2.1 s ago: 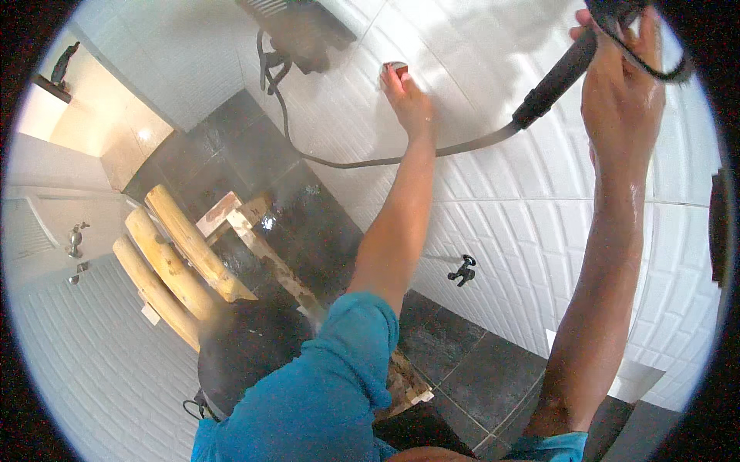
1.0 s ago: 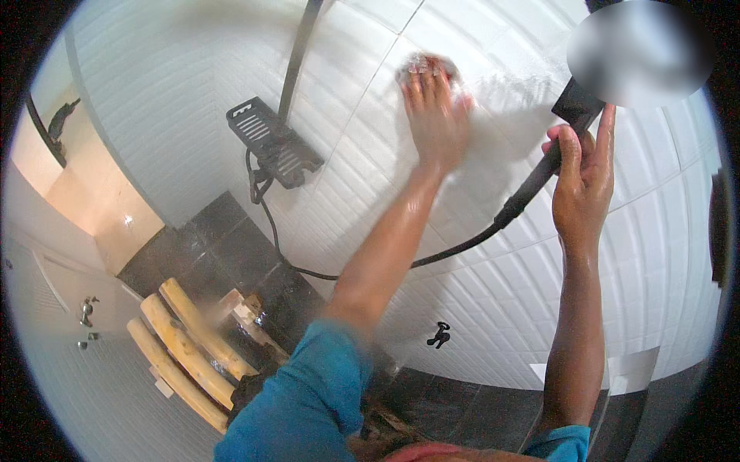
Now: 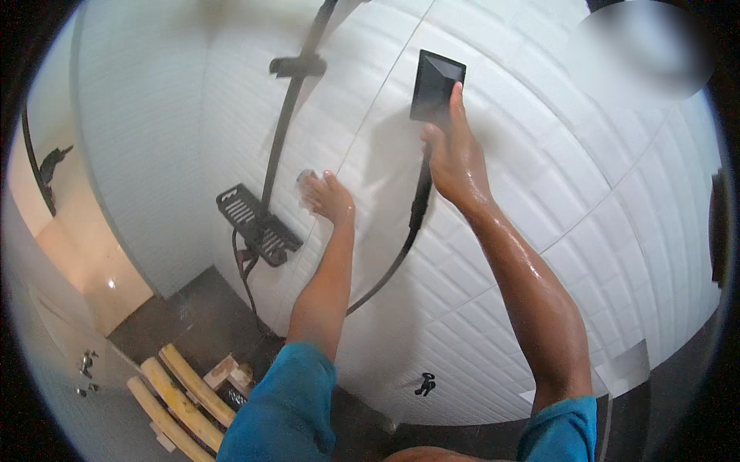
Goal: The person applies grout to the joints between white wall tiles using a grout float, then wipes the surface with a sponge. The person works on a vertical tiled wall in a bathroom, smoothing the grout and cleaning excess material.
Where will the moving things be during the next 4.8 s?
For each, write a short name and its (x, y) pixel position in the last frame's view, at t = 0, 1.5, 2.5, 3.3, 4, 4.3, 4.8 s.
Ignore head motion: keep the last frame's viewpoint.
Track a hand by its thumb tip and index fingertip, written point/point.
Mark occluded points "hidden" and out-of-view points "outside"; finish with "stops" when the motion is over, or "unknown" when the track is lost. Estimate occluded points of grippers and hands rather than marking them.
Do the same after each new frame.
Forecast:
black handheld shower head: (437, 92) (555, 258) (590, 32) (545, 22) outside outside outside
reddish-brown scrubbing pad: (309, 185) (485, 317) (606, 76) (626, 124) (542, 31) (564, 49) (593, 65)
left hand: (328, 171)/(308, 173) (483, 315)/(494, 295) (589, 37)/(558, 38) (557, 19)/(535, 31) outside/(506, 1) outside outside
right hand: (430, 116)/(463, 78) (496, 320)/(482, 303) (612, 109)/(605, 84) (619, 135)/(607, 108) (564, 73)/(550, 44) (560, 63)/(543, 34) (571, 67)/(555, 35)

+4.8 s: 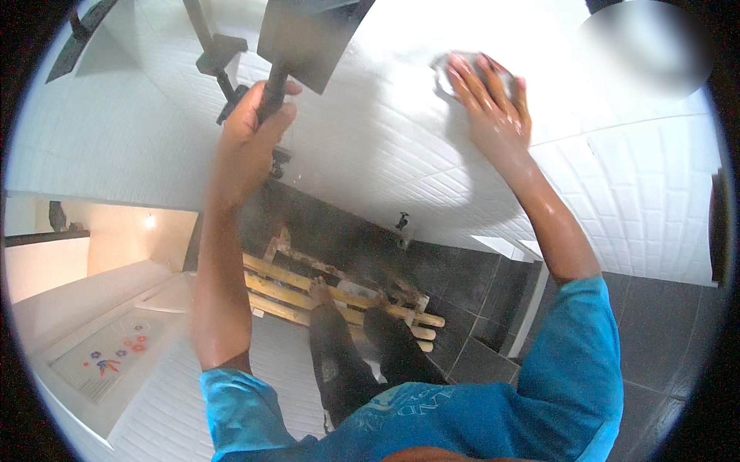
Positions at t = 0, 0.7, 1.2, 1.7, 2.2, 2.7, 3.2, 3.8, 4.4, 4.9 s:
black handheld shower head: (308, 37) (484, 141) (404, 56) outside outside outside outside (329, 47) (390, 176) (380, 121)
reddish-brown scrubbing pad: (474, 73) (465, 49) (411, 40) (353, 38) outside outside hidden hidden (408, 138) (660, 162)
left hand: (290, 106)/(294, 96) (432, 166)/(426, 150) (393, 121)/(390, 112) (317, 11)/(317, 0) outside/(199, 9) outside/(173, 4) outside/(205, 2) (307, 96)/(301, 93) (375, 212)/(362, 198) (387, 170)/(373, 170)
right hand: (442, 75)/(424, 47) (433, 93)/(450, 56) (416, 102)/(415, 71) (379, 78)/(362, 46) outside outside unknown

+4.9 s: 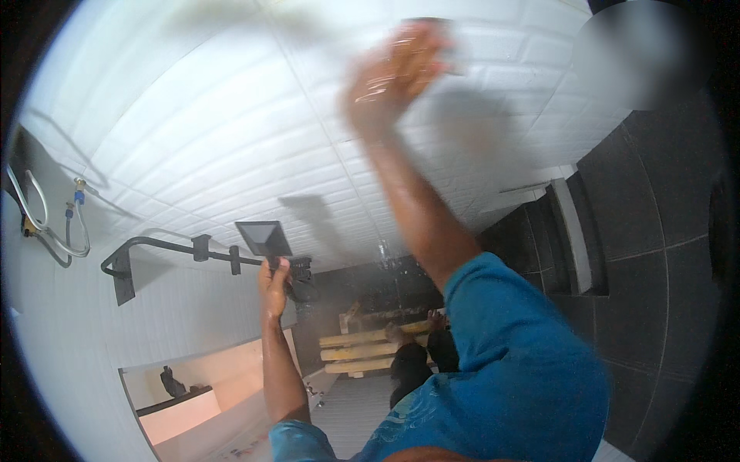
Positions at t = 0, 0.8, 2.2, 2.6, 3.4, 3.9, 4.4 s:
black handheld shower head: (265, 240) (269, 246) (292, 250) (310, 252) (314, 261) stops
reddish-brown scrubbing pad: (423, 42) outside outside outside outside outside hidden
left hand: (284, 260)/(285, 261) (288, 265)/(288, 267) (313, 267)/(308, 272) (328, 268)/(326, 272) (335, 275)/(332, 282) (327, 274)/(324, 275) (331, 278)/(329, 284)
right hand: (357, 76)/(400, 41) outside (465, 20)/outside outside outside unknown

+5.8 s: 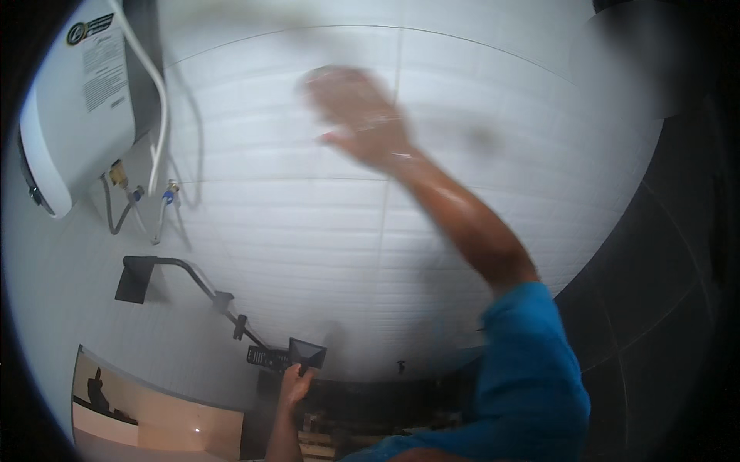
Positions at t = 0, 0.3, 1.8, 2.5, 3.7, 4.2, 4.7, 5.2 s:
black handheld shower head: (306, 355) (301, 357) (284, 336) (300, 349) (297, 359) (300, 356) stops
reddish-brown scrubbing pad: (332, 89) outside (341, 58) (220, 156) (428, 121) (334, 198) (396, 178) (383, 165)
left hand: (313, 370)/(306, 372) (308, 370)/(302, 369) (292, 354)/(291, 352) (299, 365)/(299, 360) (297, 377)/(296, 370) (299, 377)/(297, 370) (302, 383)/(301, 380) (301, 381)/(300, 378)
right hand: (329, 121)/(326, 69) outside (303, 85)/(316, 47) (226, 175)/(203, 154) (379, 143)/(414, 120) (328, 203)/(327, 179) (368, 203)/(351, 178) (376, 200)/(359, 180)

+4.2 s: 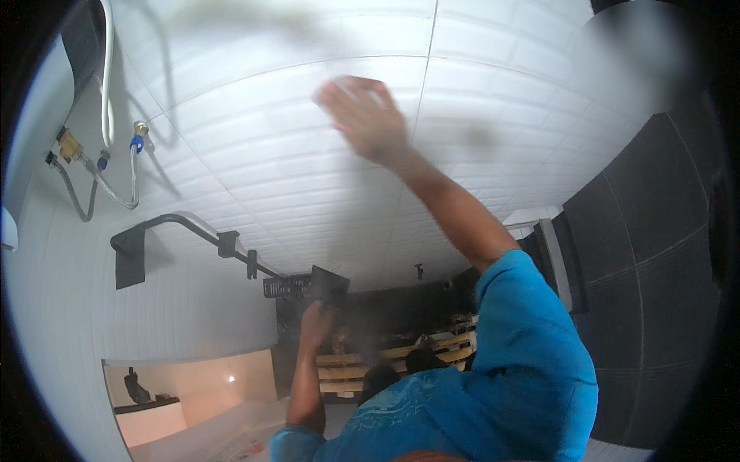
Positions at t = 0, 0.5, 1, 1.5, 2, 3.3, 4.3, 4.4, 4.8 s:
black handheld shower head: (328, 286) (333, 294) (331, 291) (327, 289) (334, 285) (367, 280) (416, 281) (415, 284) (405, 287)
reddish-brown scrubbing pad: (349, 92) (427, 62) (409, 47) (215, 88) (405, 70) (419, 41) (587, 95) (586, 84) (586, 93)
left hand: (332, 310)/(327, 303) (336, 316)/(333, 312) (334, 315)/(331, 310) (334, 310)/(333, 304) (342, 306)/(335, 300) (377, 299)/(360, 295) (424, 301)/(415, 296) (423, 302)/(412, 298) (411, 306)/(400, 303)
right hand: (341, 100)/(338, 70) (391, 95)/(371, 65) (402, 90)/(380, 67) (237, 144)/(208, 109) (410, 82)/(439, 49) (427, 62)/(462, 27) (581, 90)/(600, 83) (562, 85)/(584, 72) (567, 86)/(589, 76)

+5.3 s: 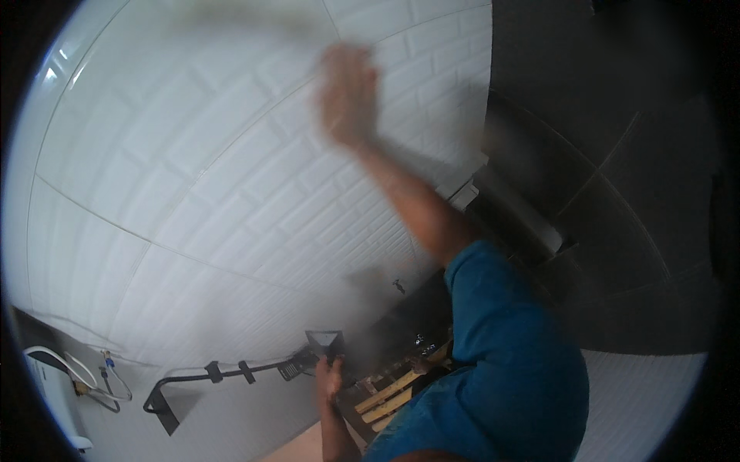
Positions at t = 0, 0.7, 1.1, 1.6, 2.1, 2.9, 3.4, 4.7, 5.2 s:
black handheld shower head: (325, 344) (352, 334) (363, 330) (368, 330) (364, 334) (359, 329) (367, 308) (276, 331) (314, 326)
reddish-brown scrubbing pad: (347, 65) (356, 90) (333, 56) (343, 69) (359, 95) (367, 95) (392, 237) (310, 198) (305, 210)
left hand: (338, 359)/(333, 356) (367, 348)/(363, 350) (378, 344)/(373, 341) (383, 342)/(377, 341) (375, 350)/(370, 349) (371, 349)/(365, 346) (377, 332)/(372, 330) (298, 345)/(302, 346) (327, 344)/(327, 339)
right hand: (312, 93)/(327, 54) (320, 106)/(328, 64) (322, 103)/(322, 69) (317, 106)/(320, 66) (328, 113)/(336, 72) (327, 140)/(331, 113) (384, 229)/(383, 225) (298, 228)/(278, 205) (298, 233)/(279, 213)

